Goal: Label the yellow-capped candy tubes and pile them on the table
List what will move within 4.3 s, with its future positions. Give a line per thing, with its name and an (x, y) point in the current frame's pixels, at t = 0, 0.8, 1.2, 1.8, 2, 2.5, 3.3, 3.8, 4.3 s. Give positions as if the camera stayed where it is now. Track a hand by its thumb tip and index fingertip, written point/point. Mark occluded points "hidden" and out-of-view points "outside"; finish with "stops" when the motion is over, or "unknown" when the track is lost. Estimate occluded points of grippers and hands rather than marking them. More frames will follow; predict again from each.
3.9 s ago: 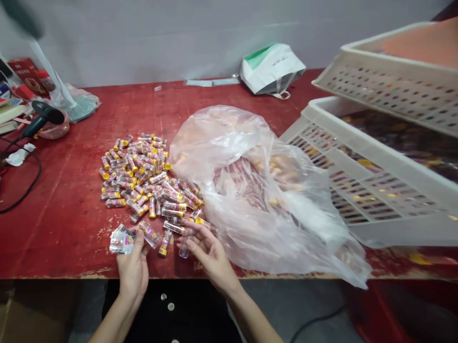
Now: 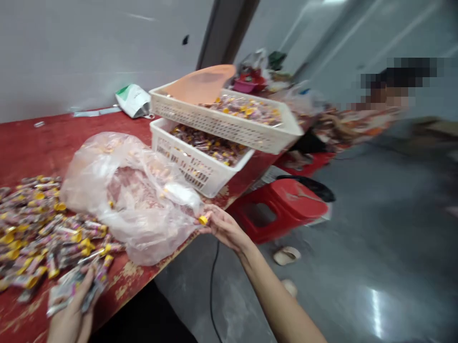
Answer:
stack of printed label sleeves: (72, 291) (25, 337) (24, 333) (26, 330) (36, 327) (4, 327) (50, 313) (63, 311) (33, 324)
yellow-capped candy tube: (205, 219) (89, 290) (81, 300) (67, 311) (69, 307) (52, 241) hidden hidden hidden
yellow-capped candy tube: hidden hidden hidden hidden hidden hidden hidden (87, 282) (75, 300)
left hand: (96, 268)/(89, 264) (50, 303)/(44, 296) (44, 302)/(39, 299) (51, 305)/(52, 293) (59, 305)/(59, 292) (12, 300)/(27, 288) (63, 291)/(65, 287) (70, 285)/(73, 281) (41, 298)/(45, 301)
right hand: (210, 215)/(203, 209) (71, 309)/(79, 296) (77, 306)/(70, 299) (87, 325)/(65, 298) (87, 311)/(65, 301) (85, 227)/(79, 217) (133, 224)/(130, 220) (76, 290)/(84, 284) (68, 300)/(66, 286)

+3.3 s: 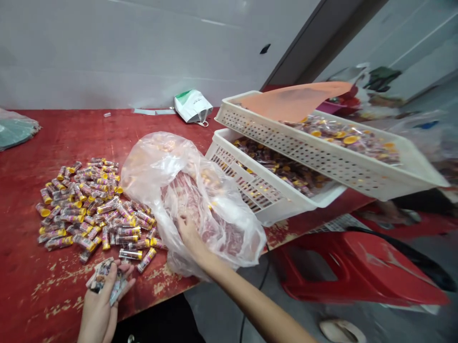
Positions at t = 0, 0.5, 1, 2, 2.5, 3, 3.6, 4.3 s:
stack of printed label sleeves: (106, 279) (120, 283) (98, 284) (105, 287) (108, 291) (117, 290) (109, 279) (127, 283)
yellow-capped candy tube: hidden (144, 266) (135, 278) (146, 289) (129, 289) (127, 272) hidden hidden
left hand: (119, 264)/(116, 261) (128, 261)/(128, 258) (108, 264)/(106, 267) (117, 270)/(117, 270) (119, 273)/(120, 267) (123, 273)/(125, 265) (118, 268)/(115, 260) (135, 268)/(129, 262)
right hand: (177, 223)/(174, 218) (135, 269)/(139, 266) (130, 275)/(126, 261) (141, 294)/(134, 284) (138, 302)/(131, 271) (141, 277)/(133, 275) (188, 229)/(183, 226) (209, 203)/(210, 201)

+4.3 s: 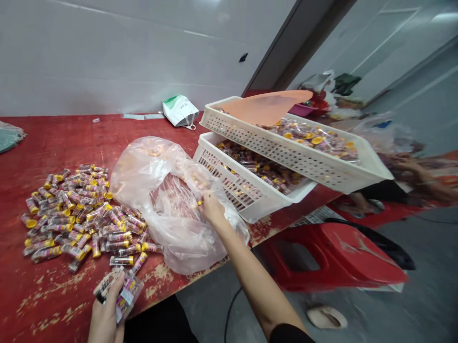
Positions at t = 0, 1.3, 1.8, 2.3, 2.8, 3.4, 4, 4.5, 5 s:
stack of printed label sleeves: (119, 290) (103, 299) (103, 300) (104, 305) (108, 312) (116, 301) (107, 296) (109, 295) (101, 293)
yellow-capped candy tube: (201, 203) (144, 289) (153, 284) (143, 291) (122, 294) (132, 276) hidden hidden hidden
yellow-capped candy tube: hidden hidden hidden hidden hidden hidden hidden (175, 200) (148, 263)
left hand: (127, 274)/(121, 268) (109, 275)/(110, 277) (112, 276)/(109, 280) (111, 281)/(112, 282) (122, 290)/(122, 283) (125, 283)/(124, 276) (119, 283)/(116, 277) (120, 279)/(117, 280) (110, 274)/(112, 278)
right hand: (199, 204)/(199, 202) (150, 293)/(153, 279) (159, 289)/(162, 275) (153, 301)/(155, 289) (146, 306)/(132, 291) (146, 283)/(137, 277) unknown

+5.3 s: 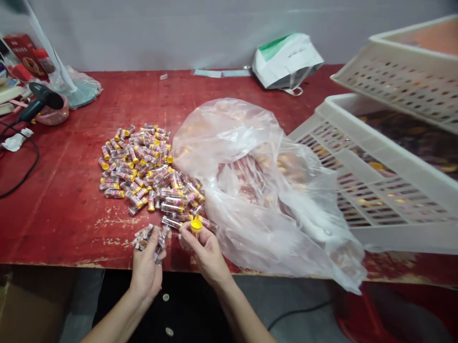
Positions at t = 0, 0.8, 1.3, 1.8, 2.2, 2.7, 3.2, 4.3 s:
stack of printed label sleeves: (150, 239) (154, 244) (156, 246) (164, 252) (160, 245) (152, 237) (160, 229) (146, 231)
yellow-capped candy tube: (195, 232) (190, 253) (185, 256) (182, 250) (192, 222) hidden hidden hidden
left hand: (163, 229)/(158, 233) (159, 226)/(162, 230) (170, 237)/(170, 239) (186, 253)/(179, 256) (172, 234)/(172, 231) (166, 230)/(164, 230) (174, 221)/(170, 223) (156, 218)/(152, 222)
right hand: (178, 232)/(177, 230) (190, 259)/(191, 246) (196, 280)/(193, 265) (195, 262)/(192, 258) (203, 235)/(200, 231) (211, 219)/(200, 200) (224, 174)/(218, 172) (185, 231)/(185, 220)

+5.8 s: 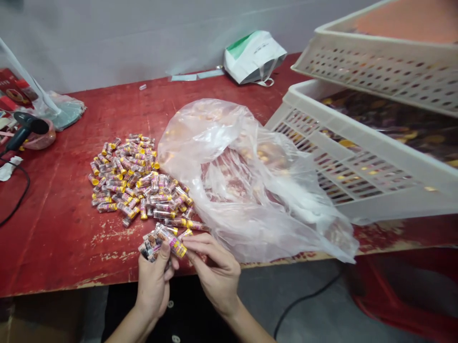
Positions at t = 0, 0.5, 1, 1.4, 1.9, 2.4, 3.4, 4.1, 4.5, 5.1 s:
stack of printed label sleeves: (153, 246) (141, 216) (174, 234) (196, 241) (164, 240) (139, 246) (144, 245) (149, 241) (148, 238) (150, 245)
yellow-capped candy tube: hidden hidden hidden (260, 183) (195, 238) (195, 251) (198, 264) (186, 260) (185, 264) (195, 254)
left hand: (173, 243)/(169, 250) (154, 205)/(149, 200) (194, 231)/(184, 227) (210, 232)/(205, 230) (179, 232)/(174, 230) (147, 229)/(147, 235) (155, 234)/(155, 243) (164, 238)/(168, 239) (166, 241)/(160, 225) (154, 229)/(160, 226)
right hand: (185, 251)/(180, 250) (211, 234)/(198, 221) (284, 229)/(271, 222) (263, 182)/(260, 181) (183, 239)/(184, 239) (191, 254)/(182, 240) (203, 272)/(194, 257) (202, 275)/(185, 254) (198, 272)/(180, 252) (208, 266)/(199, 250)

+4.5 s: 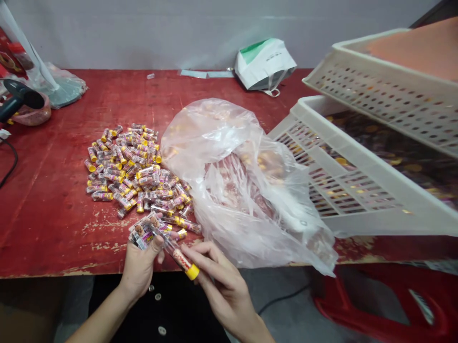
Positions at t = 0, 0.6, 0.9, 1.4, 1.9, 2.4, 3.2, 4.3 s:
stack of printed label sleeves: (145, 231) (145, 238) (150, 240) (157, 245) (164, 252) (164, 240) (170, 239) (159, 241)
yellow-capped candy tube: (182, 260) (192, 250) (178, 253) (178, 261) (180, 243) (180, 217) hidden hidden
left hand: (165, 235)/(158, 218) (152, 222)/(157, 219) (156, 224)/(163, 222) (169, 233)/(174, 230) (176, 244)/(183, 246) (167, 226)/(171, 226) (189, 233)/(181, 232) (171, 229)/(165, 224)
right hand: (195, 268)/(181, 247) (203, 263)/(197, 246) (194, 264)/(185, 251) (188, 274)/(179, 256) (194, 256)/(190, 243) (191, 224)/(190, 214) (251, 241)/(252, 231) (181, 236)/(177, 235)

